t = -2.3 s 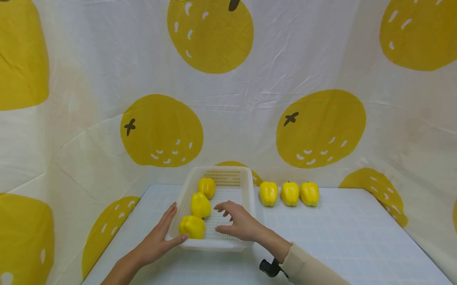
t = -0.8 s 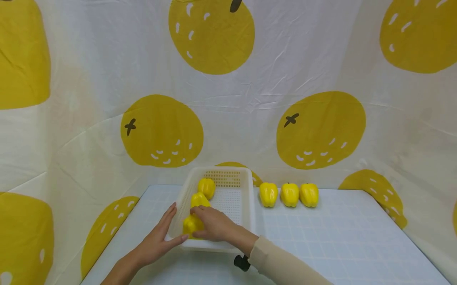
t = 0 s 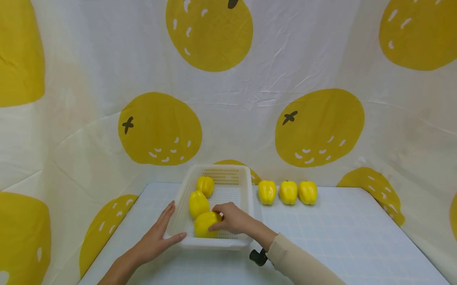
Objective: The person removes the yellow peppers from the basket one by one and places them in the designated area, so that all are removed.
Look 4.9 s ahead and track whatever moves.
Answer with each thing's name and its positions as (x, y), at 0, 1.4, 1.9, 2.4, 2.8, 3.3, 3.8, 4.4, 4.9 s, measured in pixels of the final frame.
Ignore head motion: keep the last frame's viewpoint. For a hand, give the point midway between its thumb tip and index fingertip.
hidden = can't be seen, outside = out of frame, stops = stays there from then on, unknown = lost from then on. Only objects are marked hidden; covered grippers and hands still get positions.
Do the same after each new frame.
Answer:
yellow bell pepper: (207, 225) (249, 197) (264, 197) (276, 207) (277, 214) (277, 221) stops
right hand: (208, 226) (253, 199) (266, 200) (278, 212) (278, 220) (278, 224) (276, 224) (278, 217) (260, 206)

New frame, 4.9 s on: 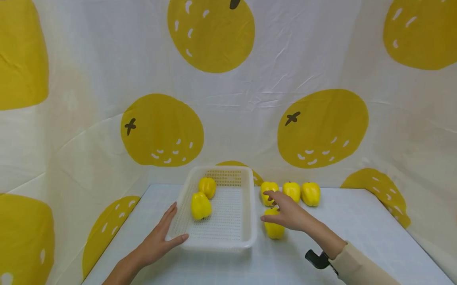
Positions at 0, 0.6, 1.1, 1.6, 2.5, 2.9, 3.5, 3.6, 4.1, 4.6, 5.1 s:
yellow bell pepper: (201, 206) (201, 206) (201, 206) (201, 206) (204, 209) (208, 212) (207, 206) (208, 204) (222, 198) (246, 195) (264, 194)
right hand: (262, 208) (228, 213) (207, 202) (199, 199) (201, 206) (208, 210) (209, 207) (210, 206) (223, 200) (247, 198) (267, 198)

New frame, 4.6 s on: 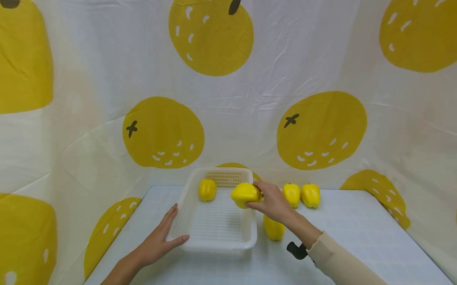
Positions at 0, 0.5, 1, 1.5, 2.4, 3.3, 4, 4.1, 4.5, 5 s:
yellow bell pepper: (246, 196) (263, 195) (285, 200) (301, 210) (303, 219) (300, 224) stops
right hand: (246, 198) (266, 198) (289, 203) (304, 214) (307, 220) (302, 224) (301, 212) (297, 210) (273, 199) (233, 189)

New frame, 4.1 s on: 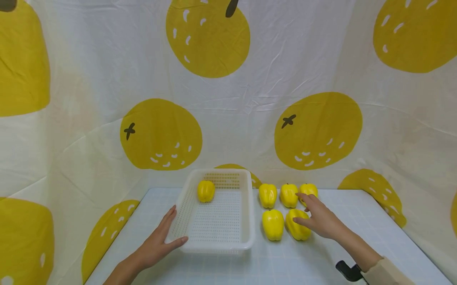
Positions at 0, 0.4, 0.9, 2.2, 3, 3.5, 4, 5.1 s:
yellow bell pepper: (206, 191) (206, 191) (206, 191) (204, 192) (202, 190) (206, 187) (220, 190) (260, 201)
right hand: (295, 210) (272, 199) (232, 189) (203, 190) (201, 188) (207, 185) (222, 187) (263, 199)

